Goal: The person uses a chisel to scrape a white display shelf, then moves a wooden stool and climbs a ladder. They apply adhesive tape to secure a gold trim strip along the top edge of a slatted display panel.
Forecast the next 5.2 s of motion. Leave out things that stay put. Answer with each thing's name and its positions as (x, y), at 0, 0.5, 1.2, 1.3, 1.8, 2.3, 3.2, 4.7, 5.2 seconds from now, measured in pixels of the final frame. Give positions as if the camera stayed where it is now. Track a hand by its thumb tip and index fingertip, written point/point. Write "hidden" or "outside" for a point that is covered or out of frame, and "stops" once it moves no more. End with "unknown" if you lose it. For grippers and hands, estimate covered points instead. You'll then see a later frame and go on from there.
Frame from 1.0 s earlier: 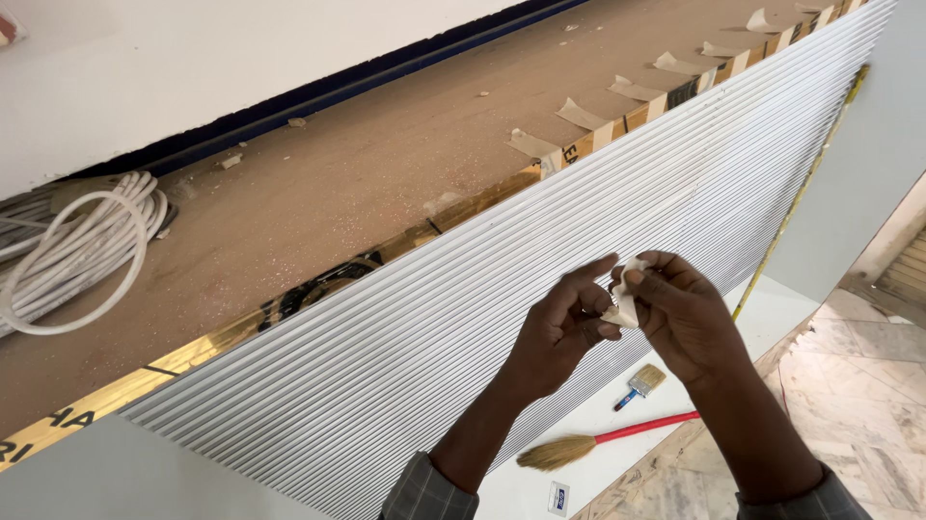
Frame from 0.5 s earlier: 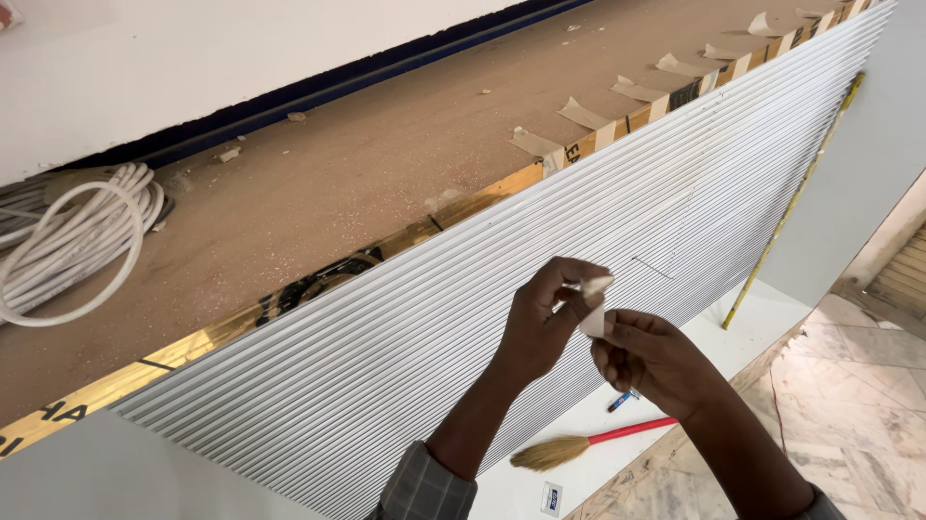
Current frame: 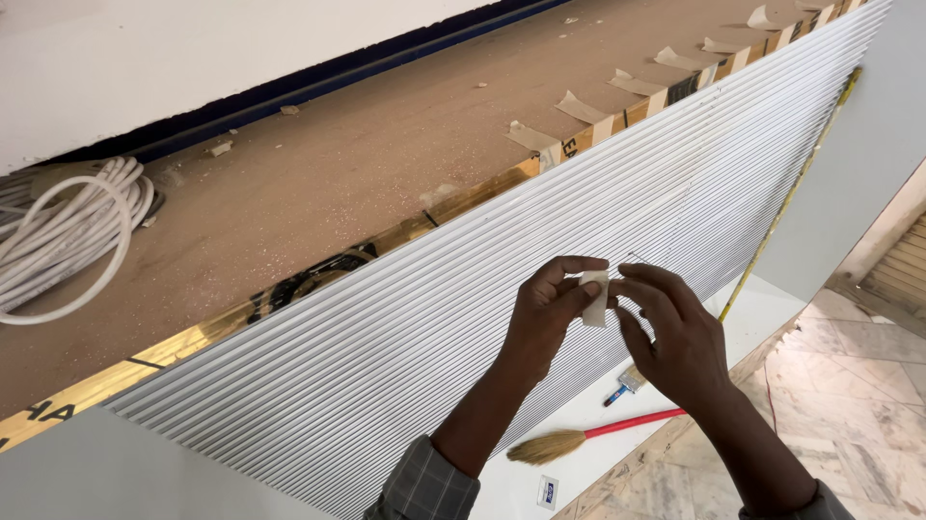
small piece of masking tape: (595, 296) (623, 293) (618, 303) (613, 303) (601, 291) (660, 430) (660, 430) hidden hidden
strip of masking tape: (537, 142) (537, 142) (537, 142) (537, 142) (537, 142) (543, 137) (554, 129) (579, 304) (582, 303)
left hand: (593, 287)/(603, 268) (618, 323)/(626, 284) (613, 304)/(622, 287) (610, 302)/(620, 283) (610, 305)/(616, 277) (524, 173)/(540, 153) (511, 140)/(516, 111) (566, 308)/(572, 280) (553, 300)/(554, 285)
right hand: (618, 312)/(621, 281) (632, 303)/(640, 299) (628, 312)/(638, 297) (619, 318)/(628, 299) (613, 303)/(624, 281) (544, 121)/(534, 111) (576, 90)/(582, 98) (612, 285)/(598, 273) (617, 292)/(616, 271)

